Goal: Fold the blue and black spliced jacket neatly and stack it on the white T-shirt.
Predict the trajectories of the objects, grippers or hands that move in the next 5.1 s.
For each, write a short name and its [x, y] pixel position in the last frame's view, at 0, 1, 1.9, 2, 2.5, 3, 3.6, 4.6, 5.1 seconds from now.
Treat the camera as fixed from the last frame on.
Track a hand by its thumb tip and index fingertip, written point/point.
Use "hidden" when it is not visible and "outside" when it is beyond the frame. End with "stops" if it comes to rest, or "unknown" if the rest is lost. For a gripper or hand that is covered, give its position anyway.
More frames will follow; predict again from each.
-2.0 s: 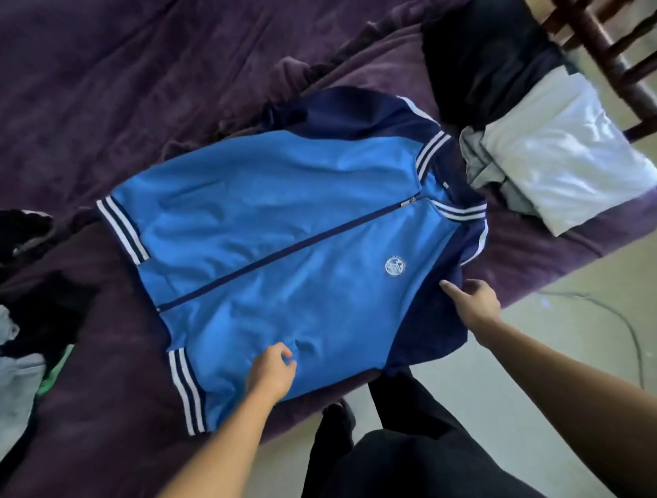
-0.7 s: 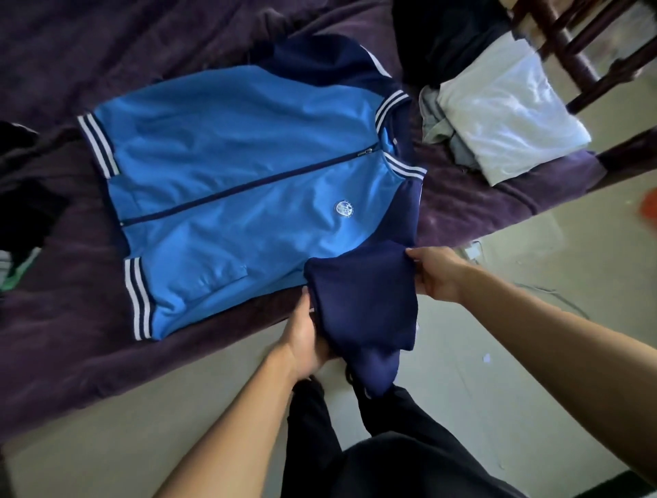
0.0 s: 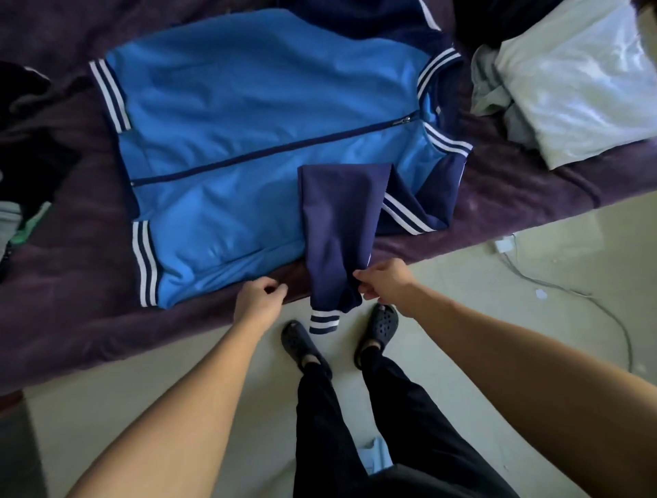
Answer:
blue and navy zip jacket: [277, 152] [214, 132] [283, 140] [275, 130] [294, 121] [287, 129] [283, 87] [281, 86] [279, 101]
left hand: [284, 285]/[279, 289] [224, 30]/[215, 5] [311, 200]/[309, 203] [307, 152]/[303, 153] [294, 13]/[295, 10] [268, 24]/[273, 25] outside outside [316, 120]/[343, 111]
right hand: [353, 274]/[362, 283] [334, 29]/[330, 31] [399, 174]/[416, 175] [387, 133]/[399, 134] [386, 84]/[399, 101] [375, 21]/[382, 7] [396, 22]/outside outside [371, 17]/[371, 26]

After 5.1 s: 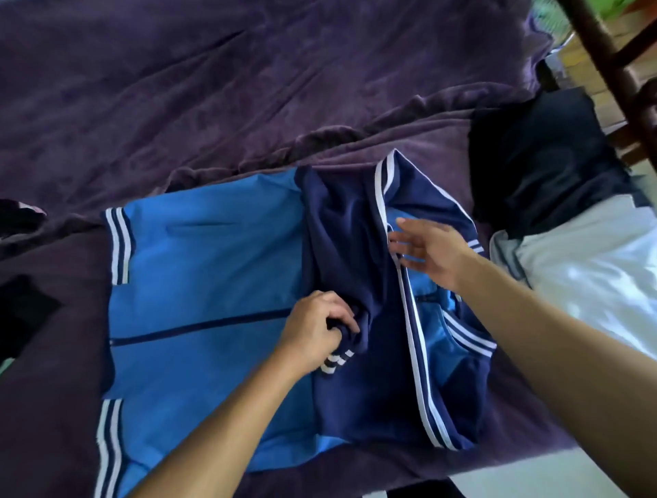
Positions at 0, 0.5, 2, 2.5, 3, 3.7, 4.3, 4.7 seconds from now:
blue and navy zip jacket: [287, 308] [285, 326] [264, 272] [294, 263] [286, 263] [189, 261] [206, 261] [171, 270]
left hand: [327, 333]/[359, 331] [308, 430]/[330, 393] [103, 251]/[104, 241] [277, 254]/[266, 229] [343, 262]/[351, 241] [151, 275]/[157, 265] [236, 292]/[227, 290] [85, 293]/[82, 287]
right hand: [394, 223]/[394, 228] [377, 369]/[401, 341] [387, 222]/[393, 206] [354, 236]/[358, 205] [428, 245]/[446, 225] [216, 248]/[222, 233] [289, 230]/[313, 215] [191, 288]/[207, 252]

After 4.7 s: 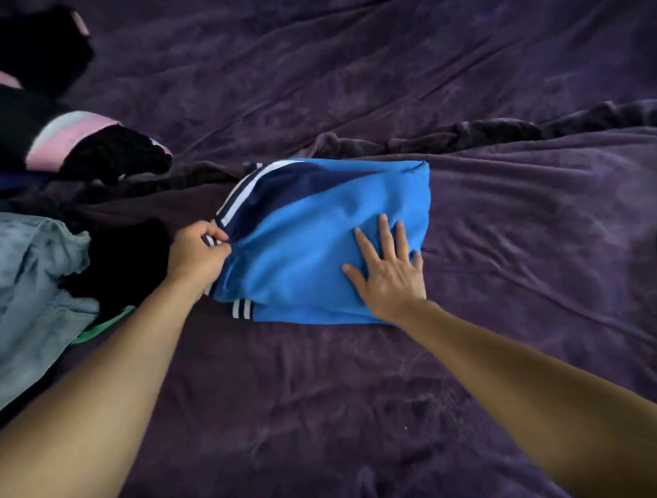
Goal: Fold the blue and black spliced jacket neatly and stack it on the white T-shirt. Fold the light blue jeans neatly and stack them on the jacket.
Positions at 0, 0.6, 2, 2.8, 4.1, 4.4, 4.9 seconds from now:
blue and navy zip jacket: [323, 241] [326, 244] outside outside hidden hidden hidden
light blue jeans with green tag: [36, 293] [36, 293] [36, 293] [36, 293] [36, 293] [36, 293] [38, 280]
left hand: [228, 249]/[229, 243] [266, 222]/[249, 225] outside/[649, 175] outside/[633, 291] outside outside outside
right hand: [347, 265]/[360, 228] [376, 226]/[416, 219] outside outside outside outside outside

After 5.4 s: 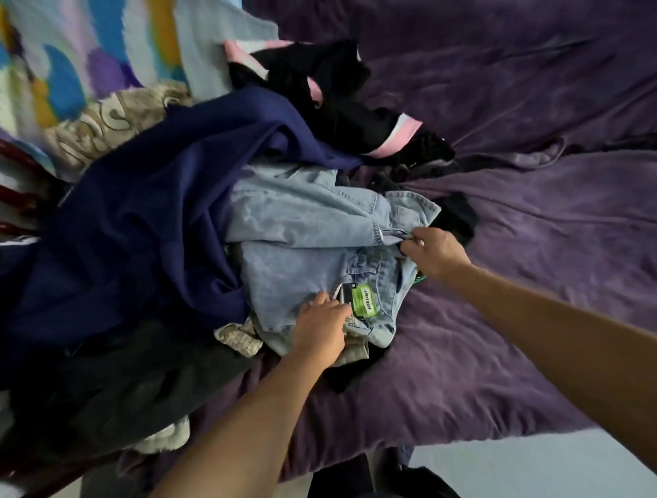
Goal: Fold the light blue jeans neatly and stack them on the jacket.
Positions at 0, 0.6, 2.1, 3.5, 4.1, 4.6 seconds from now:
light blue jeans with green tag: [318, 252] [381, 273] hidden outside outside outside
left hand: [336, 327]/[346, 313] [205, 260]/[157, 357] unknown
right hand: [403, 244]/[417, 254] outside/[613, 155] unknown

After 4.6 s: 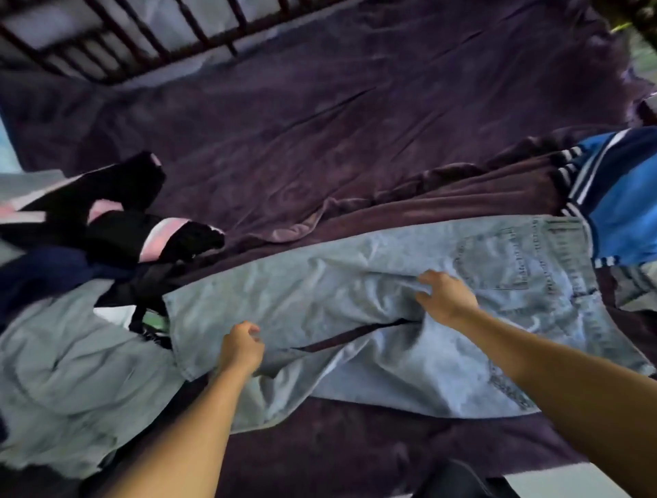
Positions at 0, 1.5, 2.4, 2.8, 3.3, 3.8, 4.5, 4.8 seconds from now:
light blue jeans with green tag: [385, 313] [359, 307] [366, 337] [366, 337] [377, 333] [389, 307] [368, 285] [370, 292]
left hand: [252, 340]/[257, 333] [219, 412]/[221, 404] [215, 424]/[218, 410] [360, 439]/[368, 437] [406, 422]/[408, 415] [364, 338]/[362, 327] [348, 305]/[343, 298] [282, 387]/[273, 376]
right hand: [421, 293]/[418, 283] [291, 371]/[299, 379] [373, 454]/[377, 436] [549, 448]/[544, 428] [600, 387]/[582, 362] [604, 289]/[611, 292] [495, 278]/[488, 259] [406, 321]/[401, 317]

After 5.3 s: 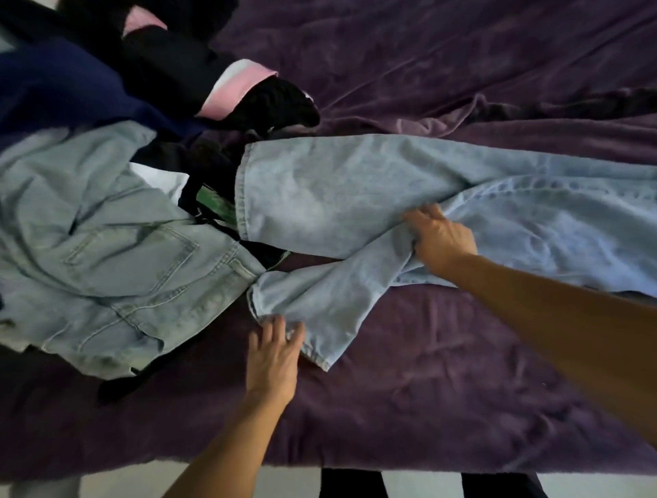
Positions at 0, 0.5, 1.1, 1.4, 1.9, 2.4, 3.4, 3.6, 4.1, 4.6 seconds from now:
light blue jeans with green tag: [483, 221] [434, 210] [455, 207] [508, 198] [581, 220] [576, 225] [531, 218] [516, 216] [512, 218] [465, 196]
left hand: [288, 358]/[299, 323] [207, 171]/[203, 185] [263, 192]/[246, 200] [296, 154]/[295, 149] [544, 240]/[513, 214] [647, 258]/[641, 229] [482, 273]/[474, 258] [516, 244]/[512, 221] [530, 250]/[524, 236] [334, 232]/[336, 229]
right hand: [421, 237]/[405, 218] [403, 142]/[411, 142] [368, 213]/[374, 181] [412, 212]/[423, 185] [588, 277]/[589, 254] outside [585, 236]/[582, 216] [628, 221]/[645, 213] [629, 224]/[633, 223] [416, 204]/[433, 166]

